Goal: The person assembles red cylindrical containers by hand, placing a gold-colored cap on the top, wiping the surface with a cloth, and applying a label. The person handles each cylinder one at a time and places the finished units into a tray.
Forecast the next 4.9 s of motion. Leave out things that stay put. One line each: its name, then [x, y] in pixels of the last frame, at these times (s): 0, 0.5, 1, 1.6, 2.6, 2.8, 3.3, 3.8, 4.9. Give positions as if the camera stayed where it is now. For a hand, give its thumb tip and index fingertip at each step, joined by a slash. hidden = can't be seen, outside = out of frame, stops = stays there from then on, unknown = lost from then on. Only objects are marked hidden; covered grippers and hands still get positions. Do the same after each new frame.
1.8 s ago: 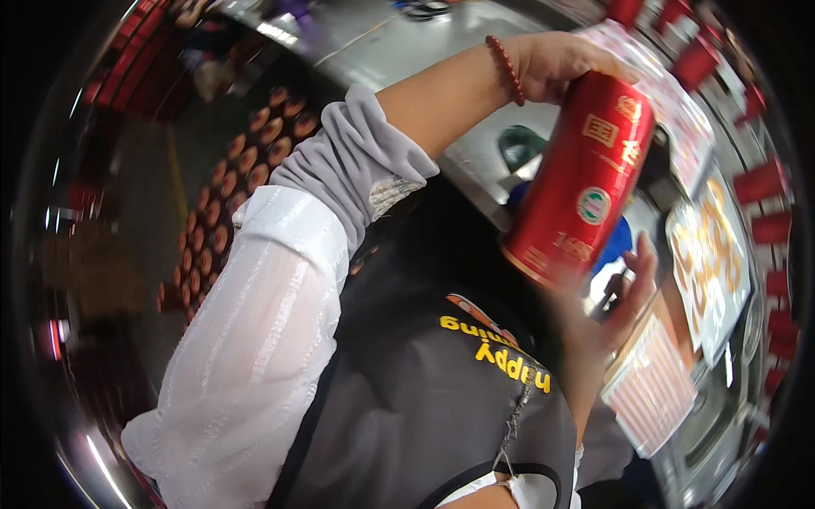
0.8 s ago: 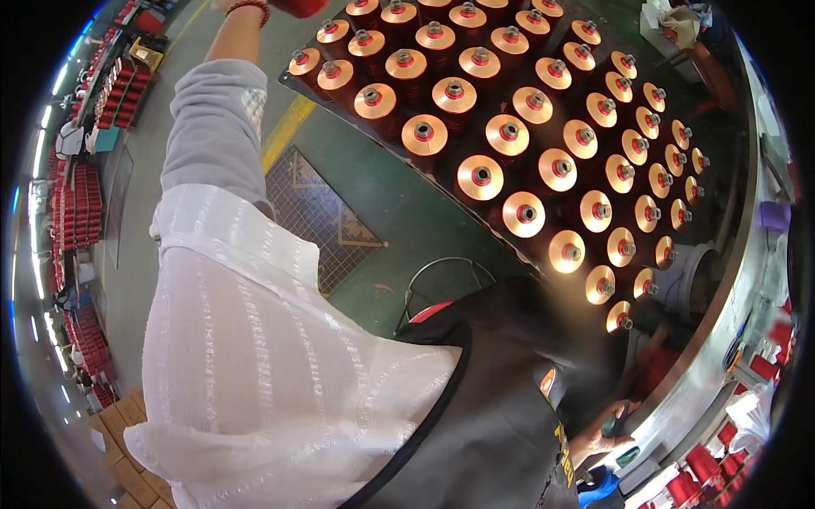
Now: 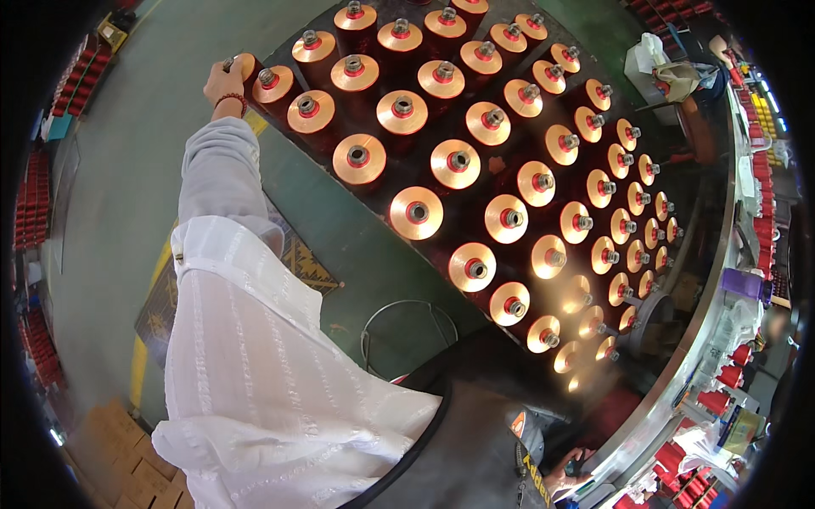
left hand: [238, 54]/[225, 62] [242, 54]/[237, 53] [249, 22]/[228, 16] [616, 492]/[621, 493] [602, 502]/[626, 496] outside outside/[624, 503] outside/[626, 500] outside
right hand: [592, 471]/[599, 451] [591, 473]/[597, 450] [585, 469]/[589, 450] outside outside outside outside outside outside

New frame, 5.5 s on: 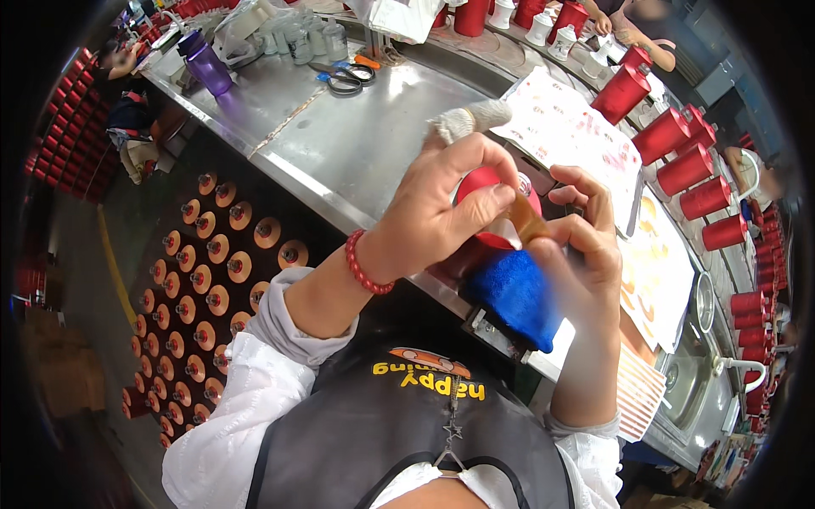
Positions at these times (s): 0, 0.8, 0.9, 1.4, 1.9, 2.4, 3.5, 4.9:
red cylindrical bottle: [484, 219] [484, 219] [484, 219] [484, 219] [483, 192] [482, 186] [492, 194] [485, 201]
gold ring-shaped decal: [523, 214] [524, 188] [507, 213] [511, 182] [501, 184] [502, 187] [504, 193] [507, 201]
left hand: [505, 197]/[505, 182] [515, 153]/[511, 146] [497, 181]/[497, 175] [499, 144]/[499, 137] [481, 147]/[483, 122] [480, 187]/[484, 147] [483, 191]/[490, 150] [479, 172]/[491, 152]
right hand: [526, 248]/[535, 239] [520, 209]/[523, 217] [509, 233]/[516, 238] [516, 195]/[525, 203] [537, 174]/[520, 176] [515, 201]/[527, 184] [529, 196]/[530, 174] [522, 212]/[533, 187]

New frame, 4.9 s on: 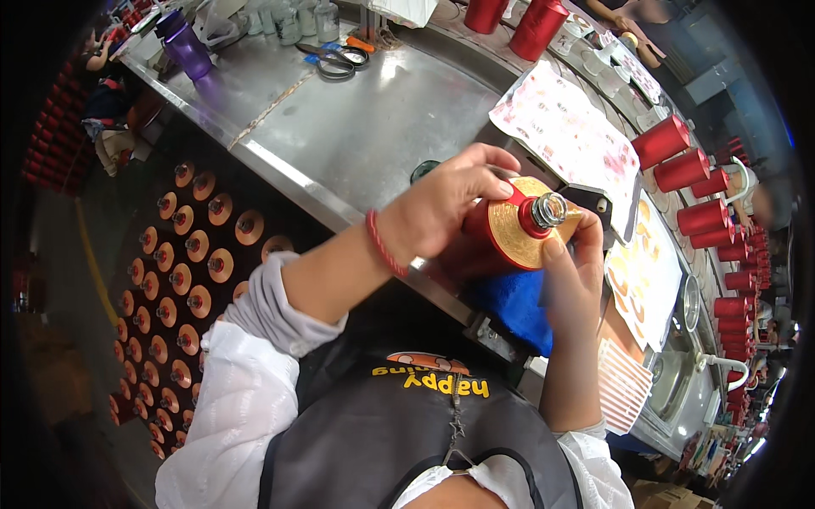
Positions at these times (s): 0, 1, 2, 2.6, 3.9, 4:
red cylindrical bottle: [509, 229] [523, 240] [517, 234] stops
left hand: [503, 191]/[512, 164] [511, 278]/[509, 270] [516, 293]/[536, 285] [514, 290]/[513, 260] [521, 249]/[493, 182] [520, 247]/[493, 182]
right hand: [546, 239]/[556, 208] [558, 231]/[561, 227] [546, 239]/[550, 206] [552, 234]/[558, 224] [549, 232]/[556, 201] [552, 230]/[555, 200]

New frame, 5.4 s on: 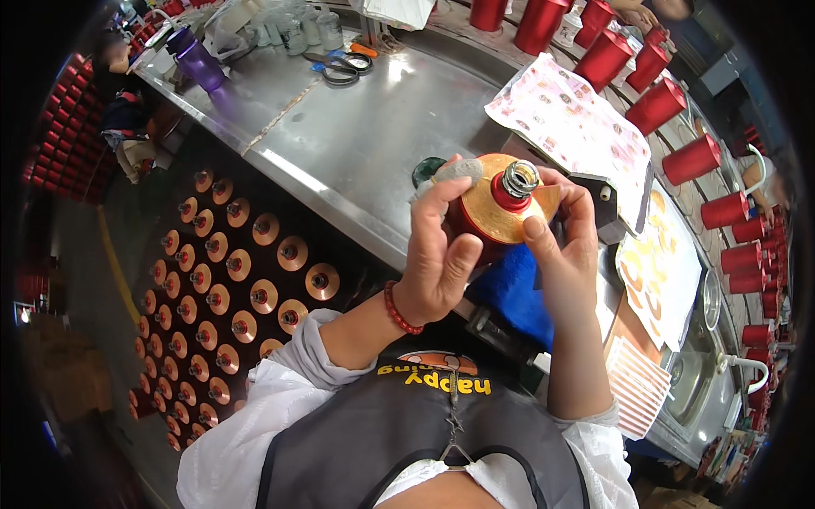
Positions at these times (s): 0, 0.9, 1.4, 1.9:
left hand: [483, 245]/[467, 183] [491, 245]/[471, 196] [498, 226]/[472, 173] [497, 221]/[490, 165]
right hand: [527, 215]/[543, 194] [526, 212]/[540, 192] [540, 197]/[546, 199] [534, 215]/[547, 202]

